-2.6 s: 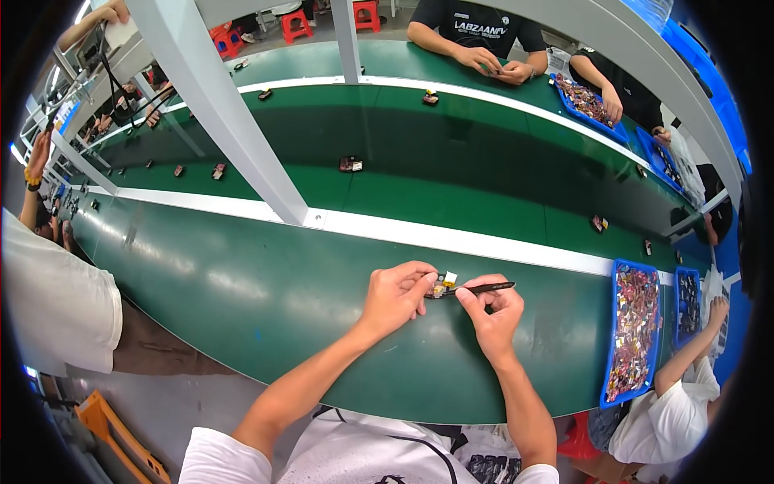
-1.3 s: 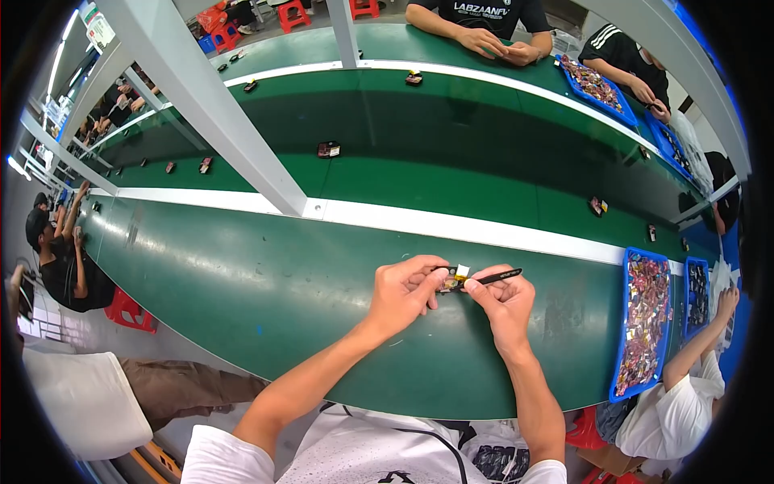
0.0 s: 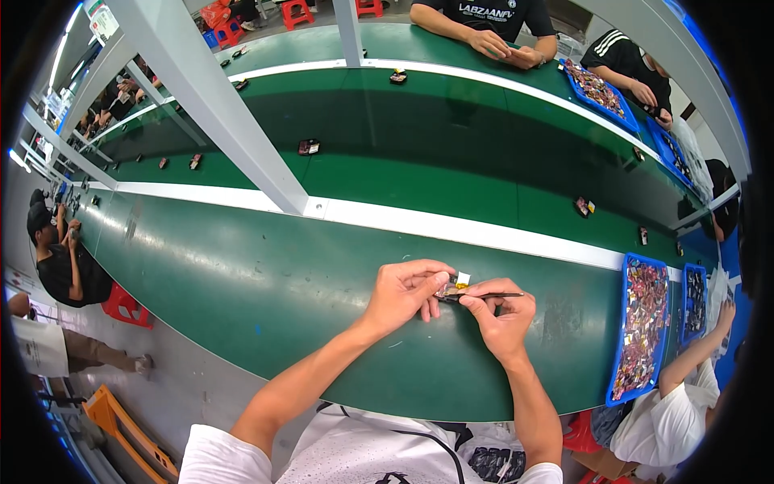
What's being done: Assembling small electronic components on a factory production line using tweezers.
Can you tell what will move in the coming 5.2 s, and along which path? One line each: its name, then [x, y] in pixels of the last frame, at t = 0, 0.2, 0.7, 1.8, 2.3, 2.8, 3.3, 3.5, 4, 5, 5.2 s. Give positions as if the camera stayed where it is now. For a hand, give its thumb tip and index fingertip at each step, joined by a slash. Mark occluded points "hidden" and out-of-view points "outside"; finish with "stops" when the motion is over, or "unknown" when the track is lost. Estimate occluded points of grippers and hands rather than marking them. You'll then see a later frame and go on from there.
black tweezers: [486, 295] [486, 294] [484, 296] [472, 302] [483, 281] [460, 287] [462, 288] [465, 287] [471, 285] [492, 290] [487, 293]
small black electronic module with battery: [455, 287] [453, 288] [450, 284] [453, 282] [435, 194] [396, 169] [360, 148] stops
small black electronic module with battery: [584, 207] [584, 207] [584, 207] [584, 207] [584, 207] [584, 207] [584, 207] [564, 206] [465, 302] [444, 276] [447, 277]
left hand: [443, 274]/[452, 274] [443, 278]/[451, 278] [439, 272]/[447, 271] [446, 273]/[448, 267] [428, 188]/[428, 186] [427, 136]/[421, 133] [528, 181]/[520, 181] [524, 182]/[514, 176] [439, 235]/[440, 237] [433, 262]/[437, 259] [435, 267]/[439, 262]
right hand: [463, 294]/[471, 290] [463, 296]/[470, 291] [461, 295]/[470, 290] [457, 296]/[463, 296] [466, 279]/[475, 276] [445, 282]/[454, 280] [448, 286]/[457, 284] [451, 286]/[461, 283] [453, 285]/[464, 280] [470, 289]/[479, 285] [468, 292]/[476, 288]

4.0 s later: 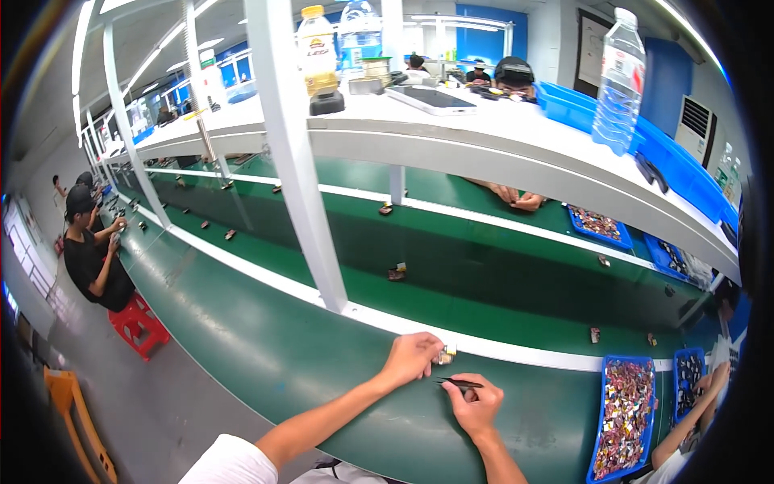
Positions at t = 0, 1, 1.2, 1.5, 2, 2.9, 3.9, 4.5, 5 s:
black tweezers: [462, 384] [478, 386] [474, 388] [470, 388] [478, 384] [477, 393] [481, 392] [479, 397] [470, 398]
small black electronic module with battery: [444, 355] [436, 352] [438, 355] [441, 357] [445, 363] [451, 371] [454, 374] [455, 378] [450, 380]
left hand: [442, 344]/[442, 347] [433, 363]/[437, 361] [434, 366]/[438, 364] [436, 369]/[440, 365] [440, 373]/[444, 368] [443, 374]/[449, 374] [446, 374]/[452, 374] [448, 377]/[453, 377] [446, 381]/[448, 374]
right hand: [448, 383]/[456, 379] [460, 385]/[468, 382] [459, 387]/[465, 384] [456, 387]/[463, 384] [460, 385]/[465, 382] [461, 389]/[466, 387] [465, 390]/[471, 388] [460, 394]/[466, 390] [453, 393]/[459, 393]

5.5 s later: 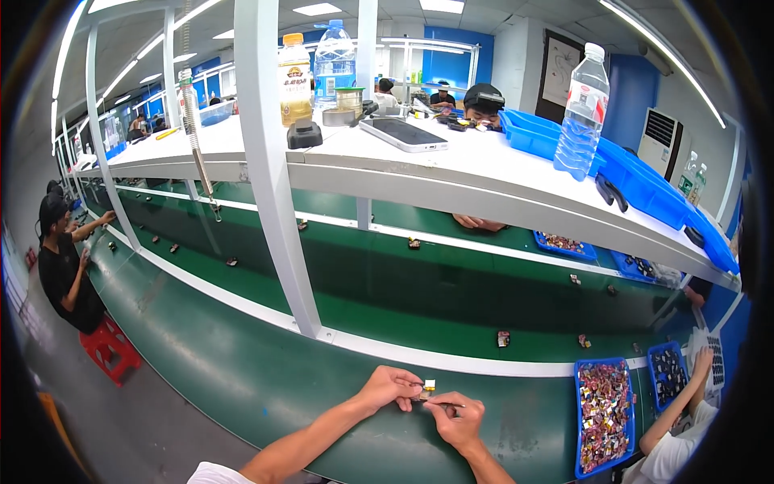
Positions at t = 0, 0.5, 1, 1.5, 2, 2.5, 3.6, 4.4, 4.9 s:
small black electronic module with battery: [424, 390] [423, 394] [422, 395] [421, 396] [391, 310] [334, 297] stops
left hand: [419, 388]/[420, 385] [419, 392]/[420, 389] [419, 391]/[420, 388] [419, 392]/[419, 389] [394, 311]/[389, 308] [454, 242]/[463, 224] [422, 151]/[382, 105] [322, 134]/[320, 127] [315, 134]/[321, 123]

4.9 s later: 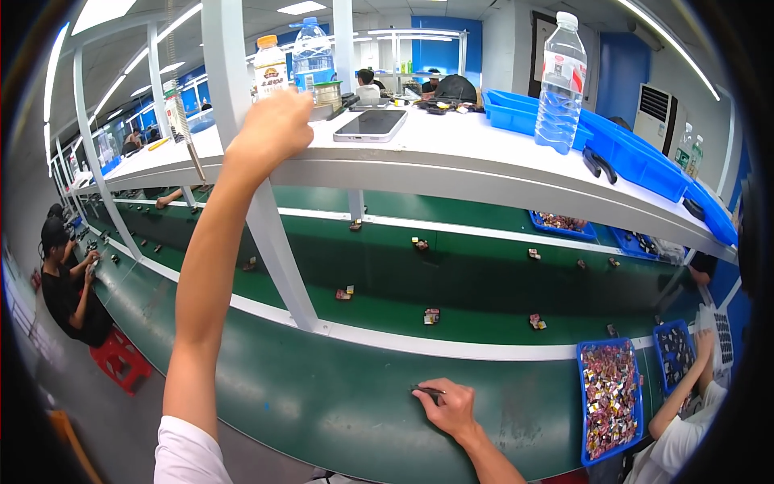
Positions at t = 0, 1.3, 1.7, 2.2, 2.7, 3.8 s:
black tweezers: [429, 391] [434, 390] [434, 393] [441, 389] [462, 384] [462, 388]
small black electronic module with battery: [432, 316] [425, 310] [421, 316] [409, 373] [419, 385] [433, 387]
left hand: [293, 130]/[299, 119] [431, 316]/[414, 309] [426, 315]/[414, 313] [412, 357]/[408, 360] [415, 369]/[416, 370] [425, 379]/[429, 374]
right hand: [418, 391]/[425, 388] [424, 389]/[431, 386] [424, 393]/[431, 389] [428, 388]/[435, 384] [448, 387]/[454, 381] [445, 388]/[450, 386]

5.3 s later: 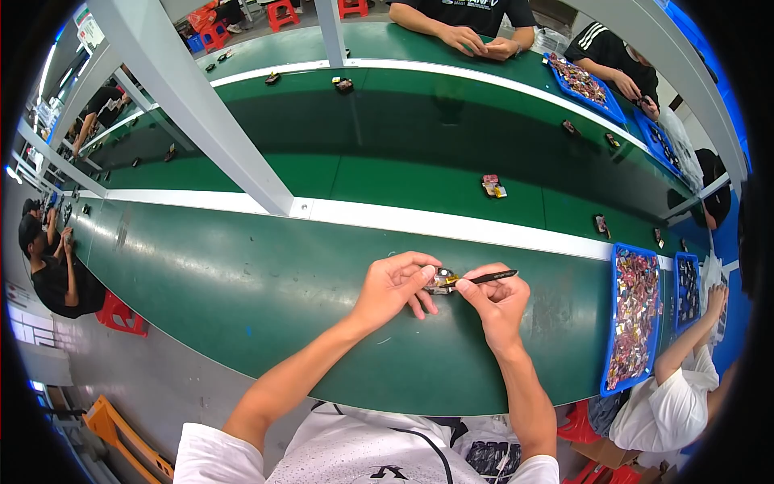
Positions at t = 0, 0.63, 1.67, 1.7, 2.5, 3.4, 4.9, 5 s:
black tweezers: [486, 278] [484, 287] [483, 285] [483, 285] [484, 295] [490, 277] stops
small black electronic module with battery: [441, 281] [441, 267] [450, 270] [450, 270] [468, 274] [436, 217] [345, 160] [345, 160]
small black electronic module with battery: [493, 186] [493, 186] [493, 186] [493, 186] [493, 186] [493, 186] [448, 265] [453, 283]
left hand: [430, 269]/[439, 264] [430, 269]/[436, 257] [432, 270]/[438, 261] [431, 270]/[437, 260] [440, 273]/[444, 264] [406, 201]/[406, 200] [426, 246]/[427, 245] [431, 264]/[433, 262]

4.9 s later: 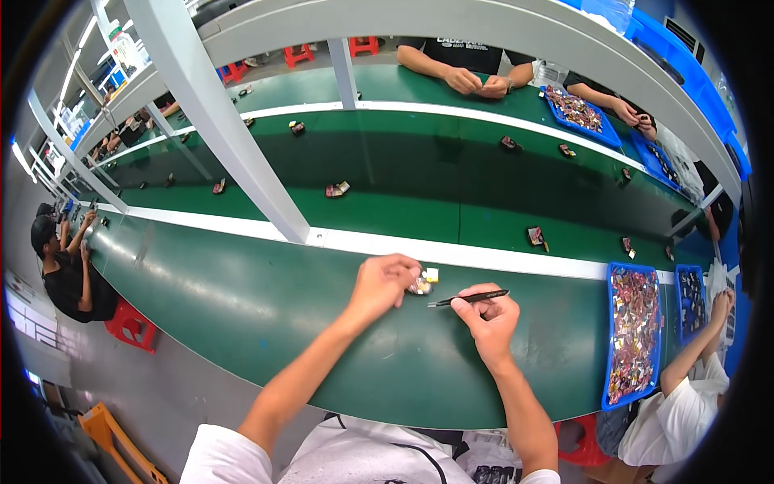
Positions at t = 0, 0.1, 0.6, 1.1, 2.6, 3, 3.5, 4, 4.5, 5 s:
black tweezers: [473, 298] [473, 298] [472, 303] [469, 303] [467, 308] [465, 309] [463, 312] [458, 310] [461, 314] [457, 321]
small black electronic module with battery: [423, 281] [425, 295] [409, 278] [401, 268] [399, 276] stops
left hand: [415, 271]/[416, 271] [420, 287]/[423, 287] [422, 291]/[426, 288] [418, 290]/[420, 282] [419, 293]/[427, 289] [417, 294]/[426, 287] [415, 292]/[425, 284] [412, 289]/[423, 285] [420, 297]/[427, 287] [420, 301]/[425, 289]
right hand: [455, 302]/[462, 297] [455, 303]/[461, 297] [451, 306]/[457, 301] [451, 302]/[458, 298] [444, 307]/[449, 305] [442, 308]/[447, 306] [439, 309]/[445, 305] [437, 309]/[445, 303] [437, 311]/[444, 307] [432, 316]/[437, 314]

